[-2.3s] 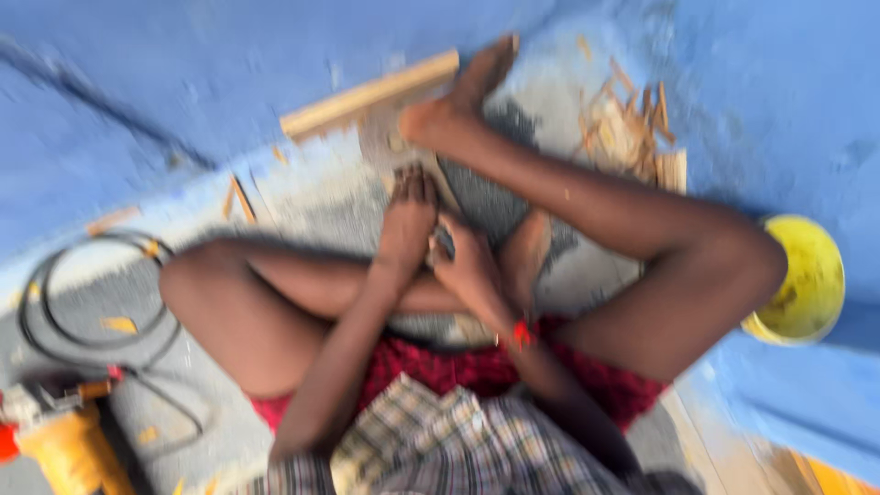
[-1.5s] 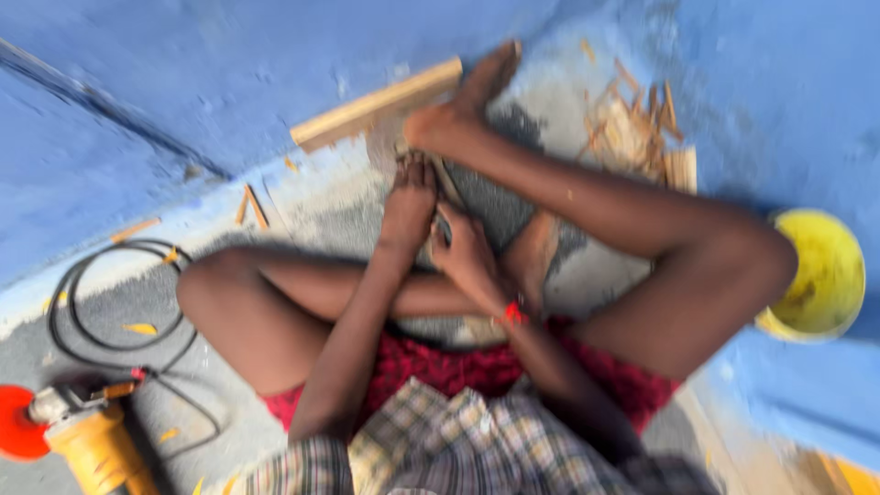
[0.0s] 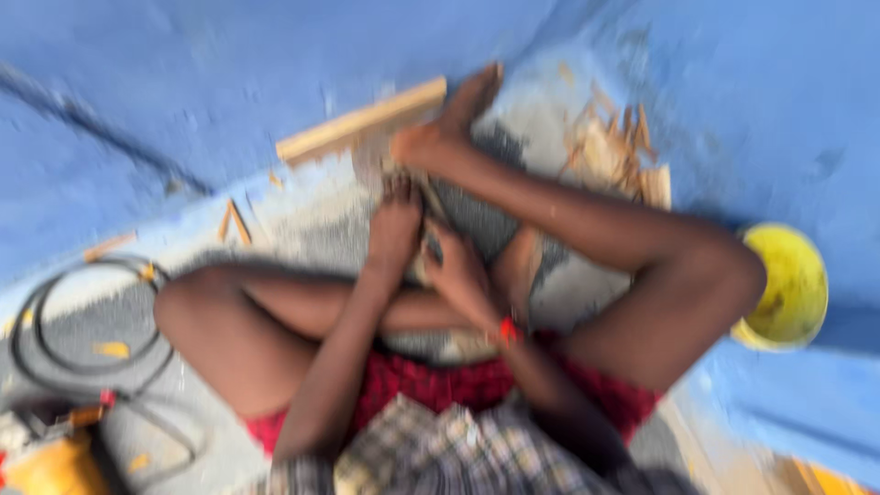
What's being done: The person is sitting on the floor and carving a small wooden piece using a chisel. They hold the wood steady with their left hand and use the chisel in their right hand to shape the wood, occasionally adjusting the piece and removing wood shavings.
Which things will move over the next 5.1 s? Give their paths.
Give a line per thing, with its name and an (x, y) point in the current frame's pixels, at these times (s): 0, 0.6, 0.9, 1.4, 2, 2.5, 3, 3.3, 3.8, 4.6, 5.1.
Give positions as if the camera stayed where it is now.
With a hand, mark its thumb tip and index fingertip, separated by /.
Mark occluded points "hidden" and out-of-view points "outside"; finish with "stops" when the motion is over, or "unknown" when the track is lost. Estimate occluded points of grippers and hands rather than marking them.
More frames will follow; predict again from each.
left hand: (408, 204)/(410, 181) (410, 210)/(409, 186) (410, 200)/(409, 175) (412, 210)/(409, 179) (411, 212)/(412, 188) (408, 213)/(411, 191) (415, 197)/(415, 182) (405, 198)/(407, 175) (411, 222)/(411, 192) (409, 201)/(407, 173) (413, 213)/(413, 183)

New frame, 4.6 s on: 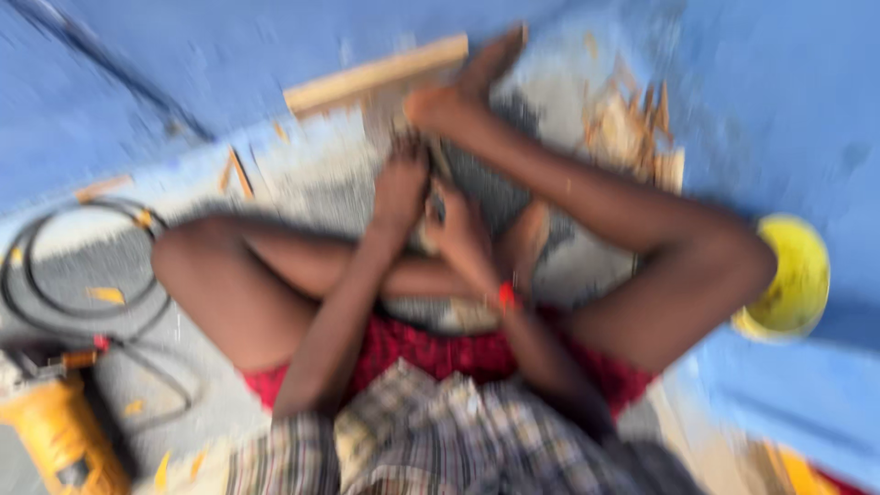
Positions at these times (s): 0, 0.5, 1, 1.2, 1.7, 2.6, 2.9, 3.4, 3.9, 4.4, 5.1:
wide flat metal chisel: (428, 190) (427, 206) (425, 164) (424, 190) (418, 187) (424, 197) (409, 165) (414, 177) (415, 178) (414, 199) (412, 155)
left hand: (416, 172)/(416, 142) (419, 184)/(422, 152) (413, 168)/(417, 142) (413, 172)/(415, 142) (406, 168)/(404, 135) (405, 172)/(402, 136) (401, 149)/(396, 116) (404, 166)/(402, 129) (407, 167)/(402, 126) (407, 175)/(402, 135) (404, 138)/(401, 106)
right hand: (427, 204)/(432, 176) (429, 215)/(432, 187) (428, 201)/(430, 172) (424, 200)/(429, 172) (423, 205)/(424, 176) (422, 206)/(423, 175) (412, 186)/(415, 157) (417, 197)/(420, 167) (417, 201)/(419, 169) (417, 218)/(420, 179) (416, 183)/(419, 149)

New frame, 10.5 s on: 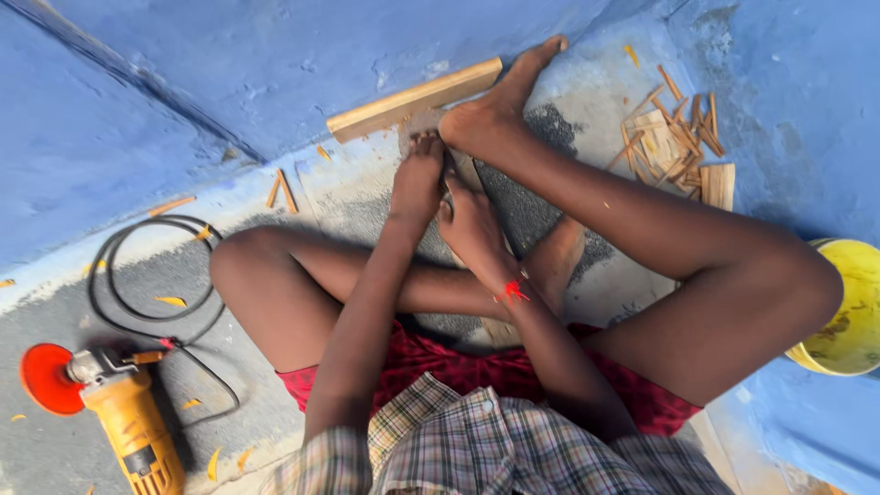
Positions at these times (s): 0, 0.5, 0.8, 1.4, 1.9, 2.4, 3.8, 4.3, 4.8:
wide flat metal chisel: (443, 184) (432, 163) (429, 172) (429, 169) (437, 189) (431, 164) (418, 373) (414, 367) (438, 255)
left hand: (432, 159)/(432, 122) (428, 160)/(427, 128) (430, 161)/(422, 126) (429, 158)/(421, 122) (436, 171)/(431, 138) (430, 148)/(427, 126) (389, 400)/(432, 379) (316, 394)/(411, 353) (380, 243)/(377, 271)
right hand: (439, 197)/(447, 167) (438, 195)/(444, 163) (438, 199)/(443, 165) (436, 200)/(442, 165) (435, 200)/(442, 162) (435, 199)/(440, 162) (462, 325)/(428, 265) (462, 338)/(423, 278) (446, 331)/(404, 290)

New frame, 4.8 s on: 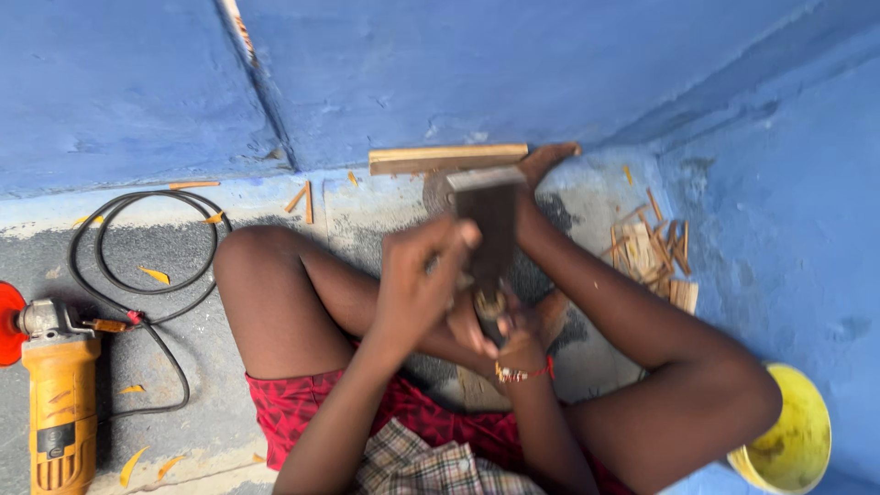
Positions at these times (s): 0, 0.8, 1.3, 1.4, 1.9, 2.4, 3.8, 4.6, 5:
wide flat metal chisel: (487, 261) (461, 225) (459, 213) (460, 214) (460, 212) (460, 215) (453, 228) (458, 217) (455, 220)
left hand: (471, 226)/(451, 253) (442, 235)/(451, 188) (452, 208)/(456, 173) (451, 204)/(457, 171) (450, 205)/(455, 170) (447, 212)/(455, 174) (447, 210)/(453, 176) (449, 202)/(453, 168) (449, 209)/(454, 175)
right hand: (481, 327)/(448, 286) (456, 251)/(469, 218) (460, 244)/(468, 218) (460, 241)/(467, 216) (462, 238)/(468, 217) (459, 244)/(464, 221) (455, 247)/(460, 224) (455, 240)/(463, 213) (457, 242)/(464, 221)

